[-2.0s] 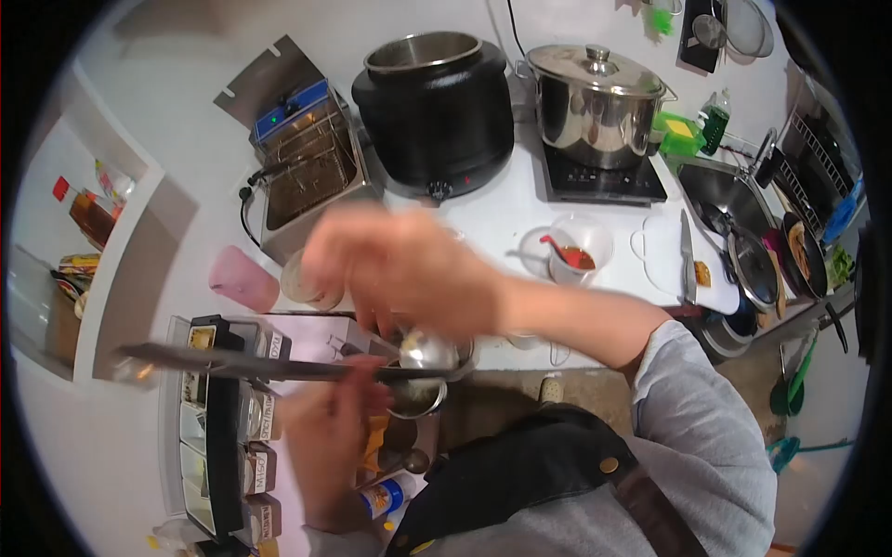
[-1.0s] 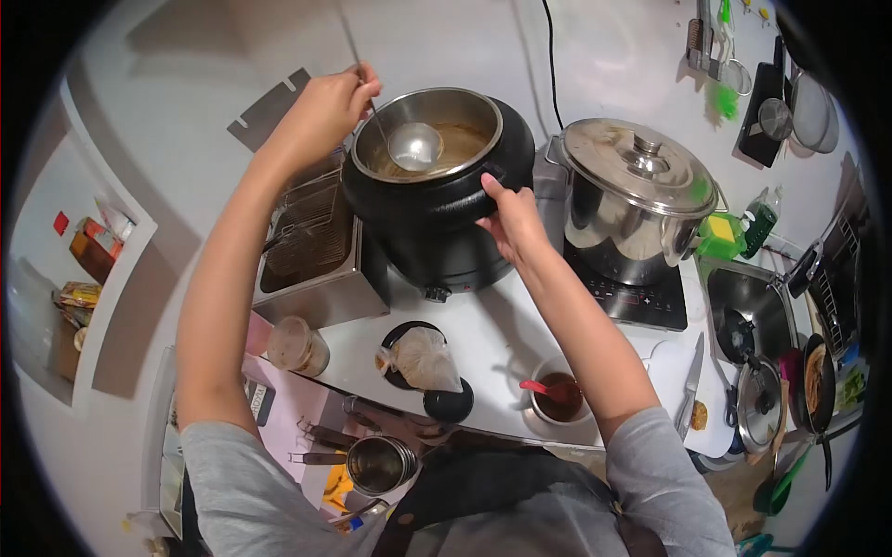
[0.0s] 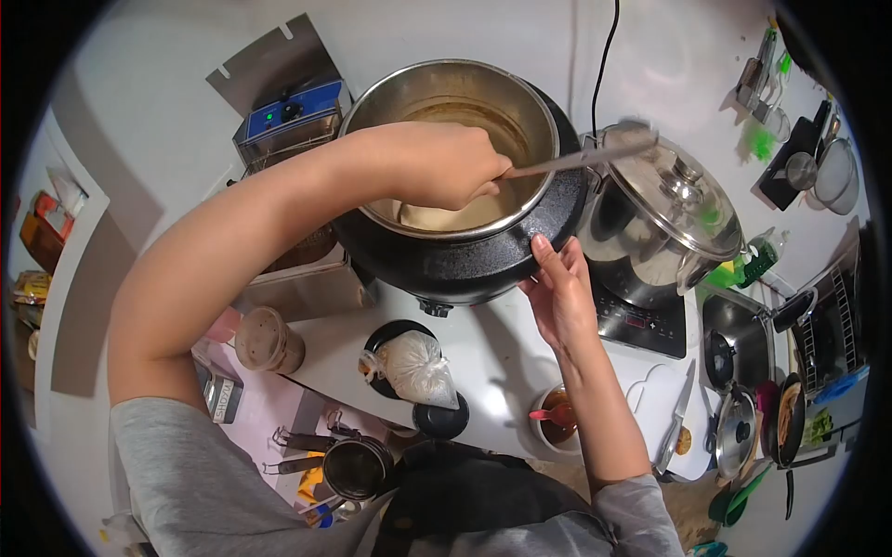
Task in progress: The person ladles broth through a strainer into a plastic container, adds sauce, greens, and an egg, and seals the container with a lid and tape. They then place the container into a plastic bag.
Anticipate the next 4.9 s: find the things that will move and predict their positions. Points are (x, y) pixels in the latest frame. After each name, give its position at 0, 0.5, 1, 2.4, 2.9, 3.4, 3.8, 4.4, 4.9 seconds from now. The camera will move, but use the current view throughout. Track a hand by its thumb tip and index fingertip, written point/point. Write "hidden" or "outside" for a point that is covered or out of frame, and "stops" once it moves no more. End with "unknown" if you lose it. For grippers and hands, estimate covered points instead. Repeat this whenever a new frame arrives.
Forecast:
long-handled steel ladle: (435, 213) (466, 183) (458, 181) (490, 111) (482, 111) (484, 117) (516, 97) (637, 316) (623, 481)
small metal mesh strainer: (801, 170) (801, 170) (801, 170) (794, 167) (827, 192) (670, 376) (576, 414) (571, 399) (570, 413)
black electric soup kettle: (453, 195) (461, 177) (458, 176) stops
left hand: (485, 189)/(482, 183) (457, 108)/(449, 127) (411, 52)/(409, 71) outside outside outside/(419, 11) outside unknown
right hand: (538, 232)/(540, 229) (536, 224)/(543, 221) (530, 210)/(527, 217) (806, 140)/(813, 140) unknown

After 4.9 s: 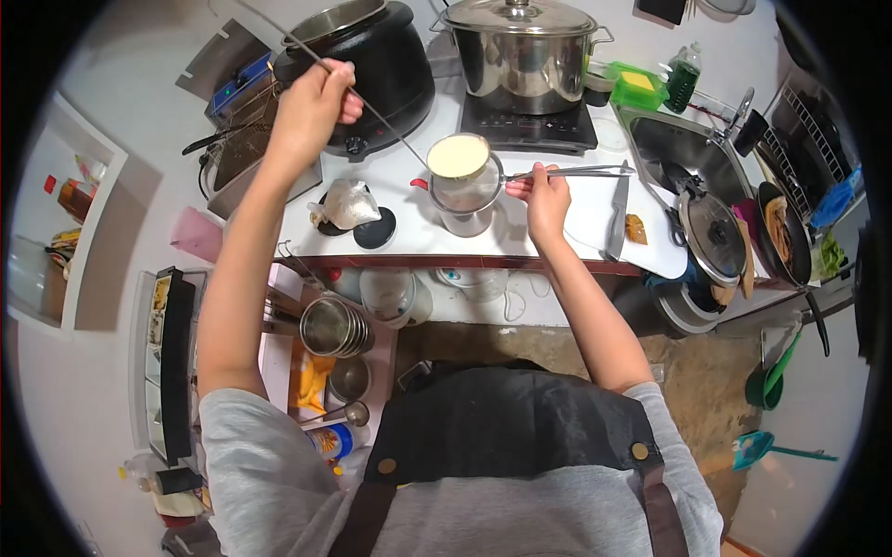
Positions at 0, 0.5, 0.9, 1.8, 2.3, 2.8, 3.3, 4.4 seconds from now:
long-handled steel ladle: (459, 157) (445, 154) (440, 153) (438, 141) (448, 159) (450, 162) (442, 157) (416, 120)
left hand: (346, 65)/(353, 81) (362, 102)/(363, 111) (359, 116)/(360, 123) (362, 192)/(360, 192) (387, 259)/(389, 246) (388, 270)/(390, 258) (380, 269)/(383, 255) (248, 147)/(266, 153)
right hand: (540, 164)/(529, 172) (533, 158)/(523, 167) (534, 159)/(522, 170) (531, 157)/(522, 166) (530, 154)/(520, 168) (533, 153)/(526, 162) (533, 158)/(527, 168) (515, 158)/(515, 174)

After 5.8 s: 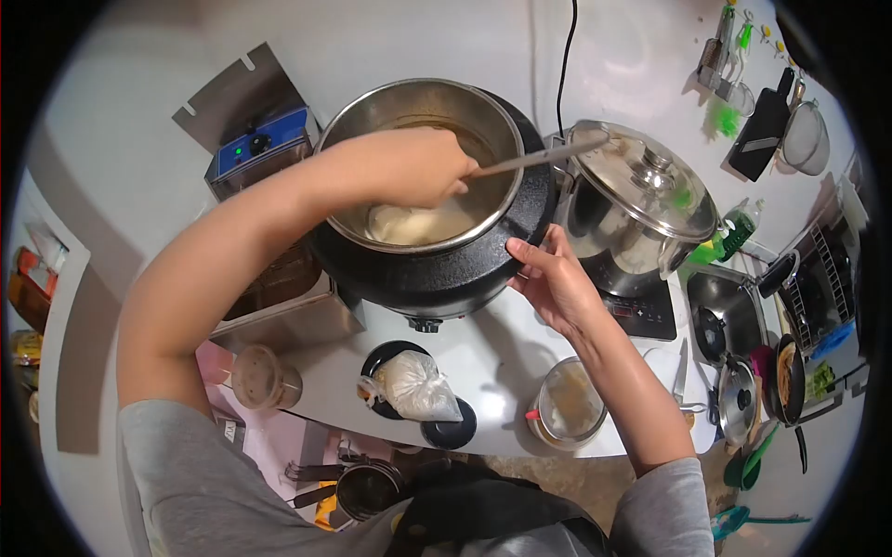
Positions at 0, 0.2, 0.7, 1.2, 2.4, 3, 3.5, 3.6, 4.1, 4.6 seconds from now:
long-handled steel ladle: (401, 223) (422, 231) (441, 219) (462, 148) (658, 321) (629, 471) (636, 473) stops
small metal mesh strainer: (573, 398) (573, 398) (573, 398) (573, 398) (573, 398) (584, 416) (584, 421) (585, 421) (583, 419) (578, 417)
black electric soup kettle: (429, 206) (429, 206) (431, 207) (431, 202) (493, 295) stops
left hand: (461, 189)/(458, 181) (486, 183)/(479, 177) (436, 89)/(427, 109) (389, 10)/(386, 30) (776, 51)/(761, 108) (631, 457)/(600, 435) (629, 476)/(603, 457) (626, 482)/(600, 462) (589, 516)/(578, 507) (561, 528)/(562, 528)
right hand: (511, 238)/(527, 232) (510, 236)/(526, 231) (511, 234)/(528, 232) (511, 184)/(505, 190) (669, 400)/(653, 397) (675, 414)/(661, 419) (677, 417)/(660, 426) stops

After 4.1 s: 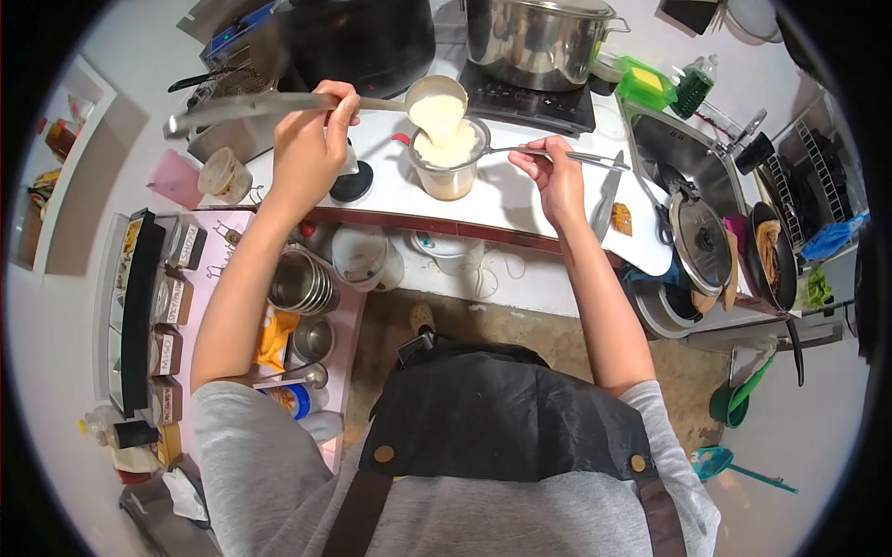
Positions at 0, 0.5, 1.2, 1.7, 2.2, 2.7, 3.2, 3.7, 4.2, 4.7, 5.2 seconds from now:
long-handled steel ladle: (436, 103) (433, 103) (447, 117) (440, 115) (435, 109) (442, 111) (447, 113) (436, 112) (437, 109) (438, 87) (434, 77)
small metal mesh strainer: (452, 145) (450, 146) (452, 147) (451, 147) (448, 143) (448, 144) (448, 142) (450, 144) (447, 145) (450, 127) (452, 123)
left hand: (351, 97)/(352, 104) (355, 153)/(355, 152) (371, 232)/(380, 217) (371, 235)/(379, 220) (372, 236)/(382, 219) (374, 241)/(385, 226) (373, 247)/(383, 228) (367, 246)/(378, 228) (369, 246)/(380, 229) (356, 236)/(364, 221) (355, 237)/(361, 222)
right hand: (554, 139)/(534, 147) (553, 144)/(535, 151) (552, 142)/(535, 149) (551, 140)/(535, 148) (551, 139)/(533, 149) (552, 138)/(534, 148) (554, 135)/(536, 145) (555, 139)/(537, 148) (554, 138)/(537, 148) (561, 124)/(543, 132) (562, 121)/(546, 130)

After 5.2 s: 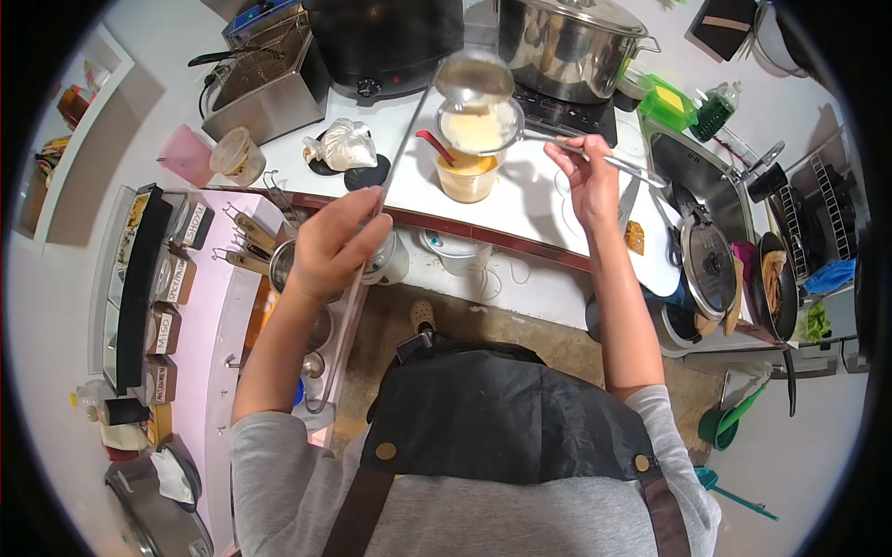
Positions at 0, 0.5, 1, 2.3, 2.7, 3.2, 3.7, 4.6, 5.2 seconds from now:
long-handled steel ladle: (474, 79) (452, 97) outside (336, 2) outside outside outside (484, 98) (480, 91)
small metal mesh strainer: (481, 127) (477, 143) stops
left hand: (377, 235)/(386, 221) (275, 125)/(288, 126) outside outside outside outside outside (366, 14)/(369, 26) (373, 84)/(376, 91)
right hand: (592, 137)/(575, 144) (580, 156)/(561, 157) (570, 232)/(554, 230) outside/(408, 3) outside/(409, 1) outside outside/(442, 1) (591, 152)/(570, 158) (591, 149)/(571, 156)

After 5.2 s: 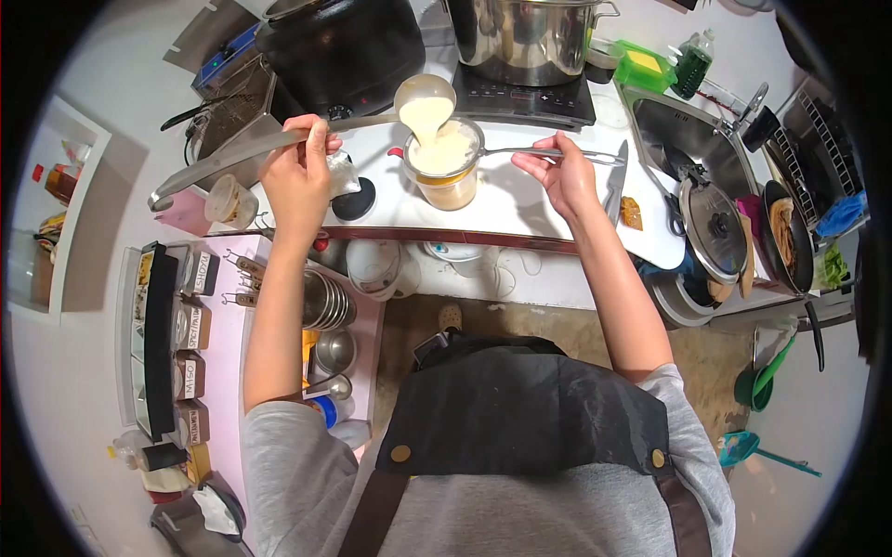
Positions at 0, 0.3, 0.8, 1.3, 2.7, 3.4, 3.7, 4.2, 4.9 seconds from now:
long-handled steel ladle: (425, 103) (431, 101) (430, 107) (422, 89) (427, 116) (432, 122) (433, 129) (432, 123) (425, 122)
left hand: (319, 124)/(325, 129) (325, 132)/(332, 137) (318, 142)/(323, 144) (295, 131)/(302, 134) (355, 230)/(360, 222) (372, 256)/(377, 238) stops

